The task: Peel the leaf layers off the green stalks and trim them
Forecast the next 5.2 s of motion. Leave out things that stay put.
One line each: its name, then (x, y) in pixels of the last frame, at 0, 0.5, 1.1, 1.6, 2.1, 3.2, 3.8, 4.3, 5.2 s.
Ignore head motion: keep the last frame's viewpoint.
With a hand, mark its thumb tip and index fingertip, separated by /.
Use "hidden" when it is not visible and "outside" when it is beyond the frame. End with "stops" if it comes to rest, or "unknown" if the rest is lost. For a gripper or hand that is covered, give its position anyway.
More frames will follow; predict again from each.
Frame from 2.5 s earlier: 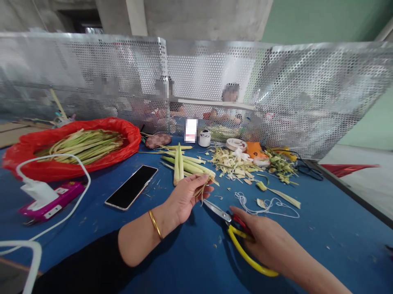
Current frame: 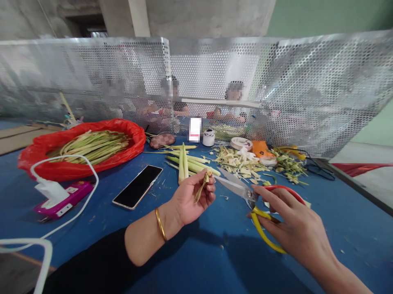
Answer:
small pale leaf piece: (203, 184) (203, 184) (207, 188) (207, 190) (206, 190) (206, 190) (213, 180) stops
left hand: (209, 170)/(210, 176) (208, 170)/(210, 175) (214, 175)/(213, 182) (214, 177)/(214, 183) (213, 178)/(213, 183) (213, 176)/(212, 184) (222, 181)/(218, 177) (217, 183)/(213, 177) (214, 180)/(212, 179)

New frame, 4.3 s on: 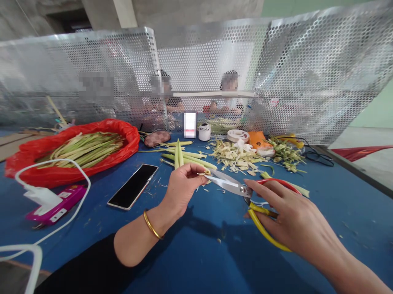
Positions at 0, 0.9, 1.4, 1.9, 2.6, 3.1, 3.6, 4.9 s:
scissors with red and yellow handles: (247, 194) (247, 193) (246, 194) (244, 194) (245, 195) (250, 193) (246, 196) (230, 211)
left hand: (211, 178)/(206, 172) (207, 175)/(204, 174) (207, 177)/(205, 177) (204, 179)/(206, 179) (206, 179)/(206, 178) (206, 176)/(204, 176) (203, 177)/(206, 179) (208, 169)/(208, 167)
right hand: (253, 205)/(246, 181) (256, 204)/(246, 182) (256, 205)/(245, 183) (255, 204)/(247, 184) (258, 205)/(249, 186) (251, 205)/(249, 185) (257, 206)/(247, 188) (243, 206)/(238, 202)

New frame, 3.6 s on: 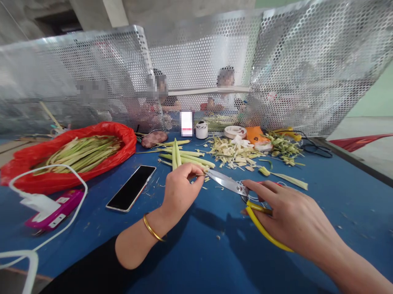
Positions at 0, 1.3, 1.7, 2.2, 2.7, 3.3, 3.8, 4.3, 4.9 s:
scissors with red and yellow handles: (244, 192) (229, 208) stops
small pale leaf piece: (203, 173) (201, 178) (223, 177) (224, 182) hidden hidden hidden hidden hidden
left hand: (200, 176)/(203, 178) (204, 167)/(204, 166) (225, 172)/(224, 169) (229, 175)/(226, 174) (195, 155)/(195, 154) (158, 160)/(154, 160) (156, 162)/(156, 161) (168, 143)/(170, 146) (196, 176)/(196, 175)
right hand: (254, 202)/(244, 184) (241, 203)/(236, 198) (217, 179)/(221, 194) (222, 184)/(225, 197) (252, 166)/(249, 174) (295, 160)/(289, 162) (286, 156)/(286, 166) (249, 188)/(248, 191) (267, 222)/(238, 193)

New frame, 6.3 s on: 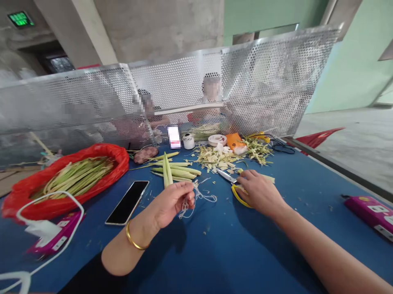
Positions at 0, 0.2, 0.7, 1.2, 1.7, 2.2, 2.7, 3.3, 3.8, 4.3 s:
thin white string: (195, 198) (188, 210) (187, 202) (174, 214) (178, 204) (181, 220) (202, 219) (199, 216) (199, 211) (200, 211)
left hand: (197, 185)/(191, 191) (201, 187)/(196, 196) (184, 184)/(184, 189) (181, 184)/(183, 185) (167, 187)/(166, 190) (175, 189)/(173, 188) (224, 197)/(223, 199) (218, 199)/(216, 207) (216, 198)/(215, 205) (215, 197)/(213, 204)
right hand: (235, 188)/(233, 186) (200, 204)/(200, 207) (208, 189)/(210, 193) (185, 229)/(188, 234) (232, 188)/(229, 196) (234, 179)/(231, 185) (226, 180)/(223, 188) (214, 195)/(218, 201) (213, 195)/(216, 199) (214, 194)/(221, 202)

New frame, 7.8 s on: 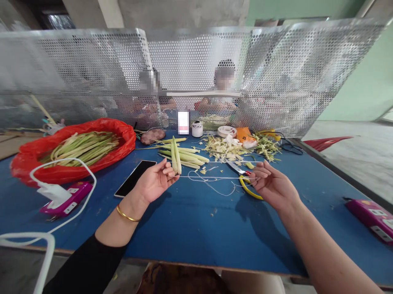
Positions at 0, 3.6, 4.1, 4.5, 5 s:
thin white string: (212, 180) (216, 183) (248, 199) (243, 197) (232, 185)
left hand: (168, 161)/(166, 166) (148, 167)/(146, 173) (244, 202)/(239, 193) (241, 193)/(239, 199) (226, 182)/(219, 195)
right hand: (261, 163)/(267, 165) outside (392, 187)/outside outside outside

